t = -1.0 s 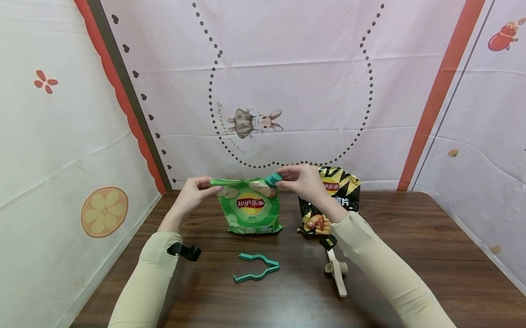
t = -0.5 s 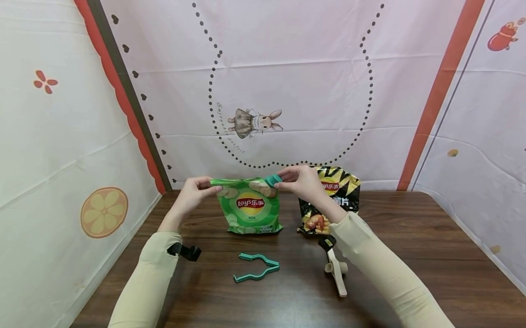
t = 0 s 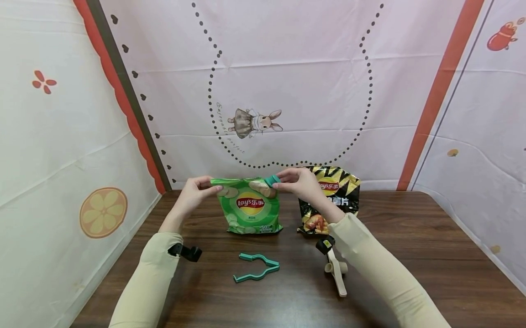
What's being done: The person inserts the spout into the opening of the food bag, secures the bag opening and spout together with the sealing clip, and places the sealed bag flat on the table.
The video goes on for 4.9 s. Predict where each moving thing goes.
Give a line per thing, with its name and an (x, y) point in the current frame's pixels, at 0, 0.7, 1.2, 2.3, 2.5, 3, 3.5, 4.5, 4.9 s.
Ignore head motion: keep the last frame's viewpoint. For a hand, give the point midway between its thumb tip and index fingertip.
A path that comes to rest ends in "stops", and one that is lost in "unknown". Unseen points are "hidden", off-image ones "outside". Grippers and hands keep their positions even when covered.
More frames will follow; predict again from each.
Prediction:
left hand: (218, 187) (225, 180) (243, 179) (252, 188) stops

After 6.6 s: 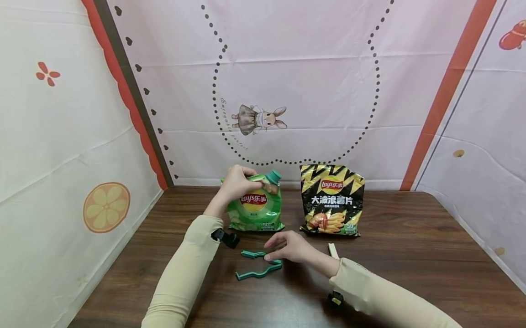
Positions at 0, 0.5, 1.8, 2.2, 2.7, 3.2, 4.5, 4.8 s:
teal sealing clip: (261, 265) (260, 265) (259, 263) (258, 261) (261, 256) (267, 241) (290, 201) (290, 198)
right hand: (262, 254) (262, 266) (265, 268) (266, 264) (270, 260) (278, 248) (300, 211) (300, 208)

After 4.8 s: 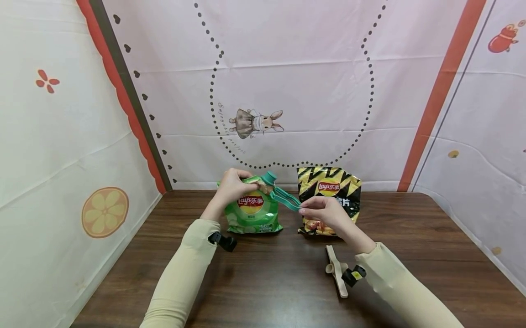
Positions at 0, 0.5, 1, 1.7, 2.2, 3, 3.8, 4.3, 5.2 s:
teal sealing clip: (287, 200) (287, 193) (278, 188) (269, 186) (266, 183) stops
right hand: (298, 210) (297, 204) (288, 199) (279, 195) (275, 192) (273, 188) (268, 187) stops

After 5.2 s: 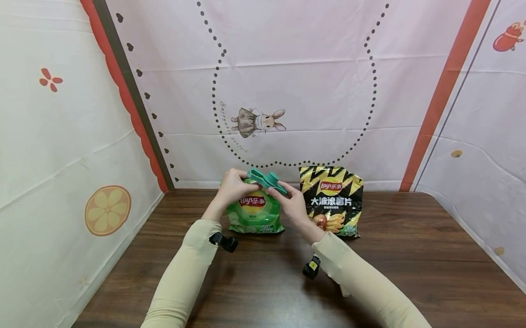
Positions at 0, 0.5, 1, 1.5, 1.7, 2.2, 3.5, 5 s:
left hand: (255, 186) (257, 185) (256, 187) (256, 187) (256, 185) (250, 173) (249, 177) (248, 178)

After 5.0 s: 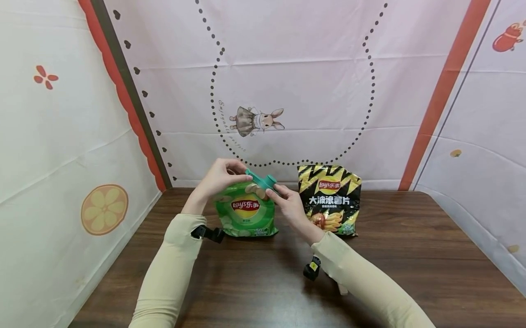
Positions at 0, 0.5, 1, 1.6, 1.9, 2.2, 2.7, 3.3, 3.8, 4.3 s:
teal spout with cap: (270, 180) (270, 181) (271, 176) (272, 171) (269, 185) (270, 187) (272, 194) stops
teal sealing clip: (263, 183) (265, 183) (266, 181) (267, 175) (265, 188) (268, 190) (270, 197) stops
left hand: (247, 177) (229, 179) (224, 195) (224, 200) (225, 207) (226, 206) (222, 208) (222, 208) (221, 202) (235, 200)
right hand: (265, 187) (266, 187) (264, 194) (266, 205) (265, 212) (266, 214) (267, 215) (272, 213) (277, 215) (291, 213)

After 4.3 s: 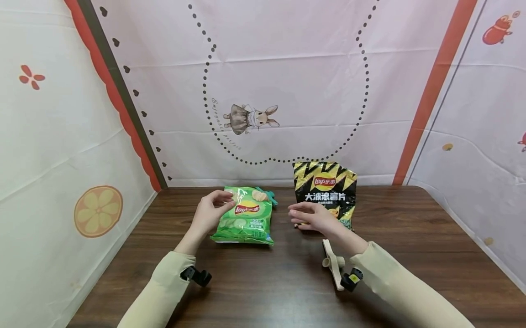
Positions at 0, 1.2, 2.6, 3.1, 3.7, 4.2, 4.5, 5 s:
beige sealing clip with spout: (333, 263) (333, 263) (331, 264) (331, 261) (325, 255) (321, 243) (322, 234) (320, 233)
left hand: (230, 199) (274, 212) (289, 225) (290, 225) (291, 225) (291, 222) (293, 217) (296, 218)
right hand: (287, 211) (330, 232) (331, 264) (331, 260) (325, 249) (320, 235) (320, 227) (315, 225)

